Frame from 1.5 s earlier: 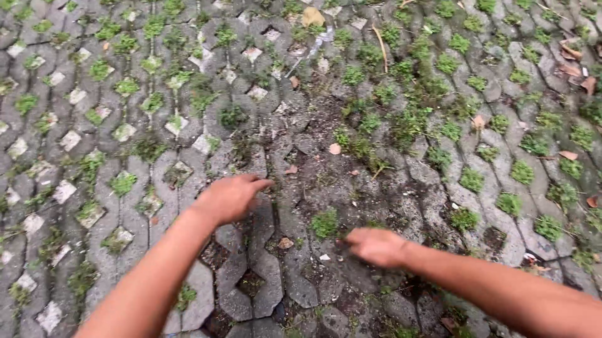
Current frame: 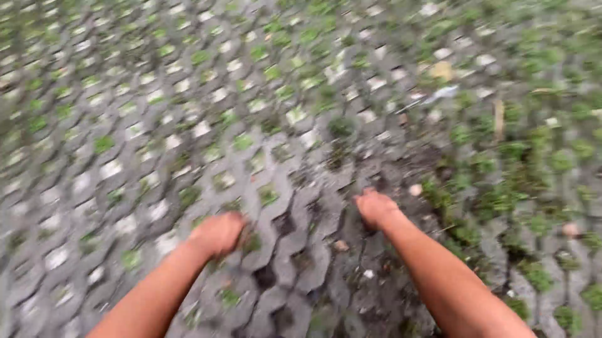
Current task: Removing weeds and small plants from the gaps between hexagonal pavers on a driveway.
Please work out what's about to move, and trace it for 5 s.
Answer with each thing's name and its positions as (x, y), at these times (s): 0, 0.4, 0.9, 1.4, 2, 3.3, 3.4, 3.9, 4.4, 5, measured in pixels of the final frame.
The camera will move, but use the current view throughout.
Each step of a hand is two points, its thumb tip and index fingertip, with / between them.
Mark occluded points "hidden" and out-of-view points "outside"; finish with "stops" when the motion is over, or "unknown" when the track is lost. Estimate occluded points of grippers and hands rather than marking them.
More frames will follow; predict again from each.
small dark green weed tuft: (251, 243) (251, 243) (251, 243) (246, 232) hidden hidden hidden hidden hidden hidden
left hand: (242, 248)/(246, 232) (221, 226)/(224, 221) (211, 255)/(209, 227) (206, 227)/(206, 218) (198, 241)/(198, 229) (208, 259)/(207, 234) (211, 256)/(209, 235) (212, 249)/(216, 245) (229, 190)/(228, 174) (214, 214)/(213, 200)
right hand: (362, 208)/(351, 199) (281, 255)/(284, 248) (240, 249)/(254, 218) (248, 237)/(247, 232) (253, 211)/(258, 192) (253, 229)/(258, 227) (269, 194)/(270, 202) (257, 215)/(265, 217) (249, 219)/(257, 215) (253, 222)/(253, 221)

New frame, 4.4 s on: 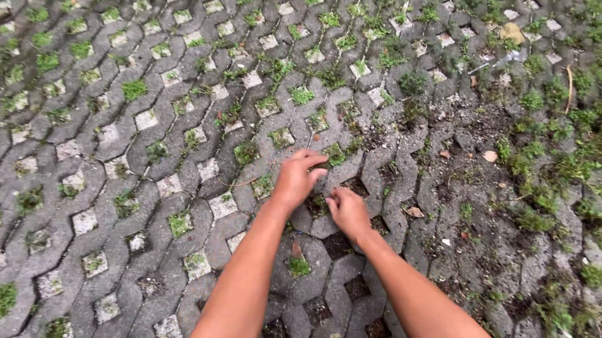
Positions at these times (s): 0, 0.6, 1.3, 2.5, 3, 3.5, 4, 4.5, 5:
left hand: (322, 169)/(322, 151) (288, 194)/(286, 178) (290, 178)/(286, 173) (302, 178)/(302, 175) (375, 144)/(389, 113) (287, 177)/(289, 169) (295, 189)/(299, 184) (321, 203)/(325, 198) (320, 211)/(323, 204)
right hand: (328, 200)/(334, 196) (327, 203)/(327, 202) (381, 179)/(384, 165) (359, 193)/(358, 188) (349, 188)/(350, 185) (334, 168)/(336, 160) (386, 115)/(384, 118) (331, 169)/(331, 166) (366, 149)/(372, 135)

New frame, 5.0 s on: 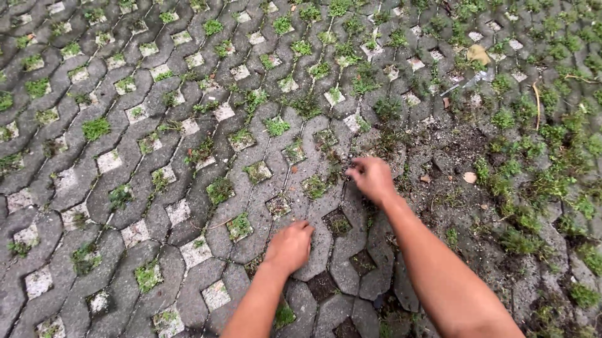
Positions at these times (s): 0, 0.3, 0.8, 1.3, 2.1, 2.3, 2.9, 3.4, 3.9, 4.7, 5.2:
left hand: (305, 240)/(308, 233) (310, 251)/(312, 232) (312, 252)/(312, 234) (310, 254)/(310, 236) (304, 250)/(314, 221) (306, 254)/(316, 222) (302, 254)/(314, 219) (311, 261)/(320, 222) (311, 259)/(319, 221) (304, 261)/(314, 224) (302, 264)/(308, 226)
right hand: (349, 172)/(355, 157) (331, 187)/(333, 173) (328, 200)/(331, 182) (334, 175)/(332, 179) (401, 125)/(410, 121) (342, 149)/(350, 138) (340, 134)/(337, 135) (318, 159)/(322, 143) (301, 160)/(298, 156) (360, 137)/(365, 130) (452, 106)/(465, 114)

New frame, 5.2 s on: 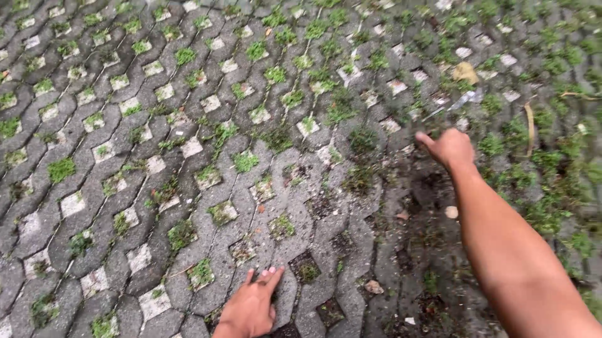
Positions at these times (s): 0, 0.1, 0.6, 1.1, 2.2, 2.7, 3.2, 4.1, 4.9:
left hand: (267, 308)/(276, 264) (265, 309)/(273, 267) (255, 213)/(252, 208) (382, 170)/(381, 168) outside (552, 305)/(548, 303) (523, 244)/(513, 243) (549, 279)/(540, 278) (534, 280)/(528, 281)
right hand: (430, 126)/(444, 134) (456, 154)/(449, 147) (501, 279)/(499, 272) (595, 284)/(591, 285) outside outside outside outside (592, 291)/(587, 282)

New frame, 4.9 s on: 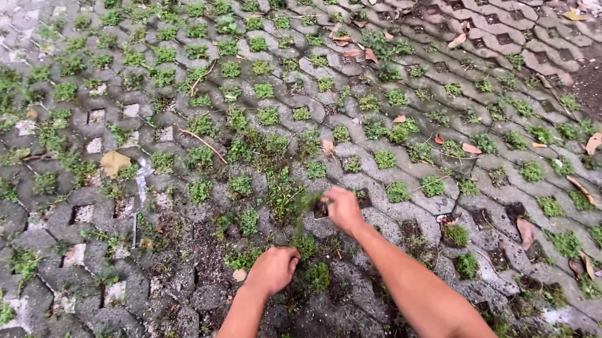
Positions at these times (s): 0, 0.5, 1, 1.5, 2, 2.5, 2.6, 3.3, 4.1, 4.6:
bright green weed clump: (398, 192) (398, 192) (398, 192) (398, 192) (398, 192) (398, 192) (391, 189) (362, 146) (317, 204) (317, 204)
leafy green weed clump: (432, 185) (432, 185) (432, 185) (432, 185) (432, 185) (432, 185) (432, 185) (432, 185) (429, 182) (435, 146)
left hand: (294, 260)/(296, 260) (290, 256)/(292, 255) (270, 216)/(269, 208) (295, 247)/(299, 237) (322, 261)/(328, 254) (326, 250)/(332, 241) (326, 248)/(331, 242) (349, 247)/(353, 241) (355, 260)/(360, 257) (354, 246)/(361, 239)
right hand: (333, 200)/(326, 197) (335, 181)/(339, 178) (315, 210)/(313, 191) (337, 164)/(336, 159) (347, 200)/(349, 197) (382, 200)/(395, 179) (382, 197)/(390, 183) (361, 142)/(359, 139) (413, 190)/(431, 179) (413, 164)/(412, 163)

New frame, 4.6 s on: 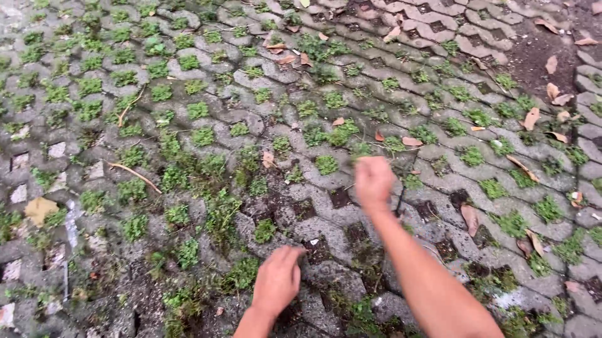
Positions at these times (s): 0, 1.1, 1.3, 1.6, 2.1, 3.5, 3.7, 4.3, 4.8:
leafy green weed clump: (361, 152) (320, 225) stops
light green weed clump: (326, 164) (325, 155) (325, 154) (329, 130) (323, 189) (313, 196) stops
left hand: (296, 268)/(303, 259) (329, 171)/(330, 154) (322, 157)/(326, 155) (318, 129)/(322, 125) (318, 199)/(317, 199) (310, 231)/(305, 220) (308, 232)/(304, 220) (307, 229)/(302, 219) (308, 227)/(302, 217)
right hand: (354, 168)/(353, 166) (372, 228)/(371, 222) (373, 225)/(372, 220) (403, 182)/(411, 183) (362, 166)/(367, 157) (365, 129)/(374, 116) (353, 148)/(363, 136) (351, 134)/(357, 122) (367, 123)/(375, 120)

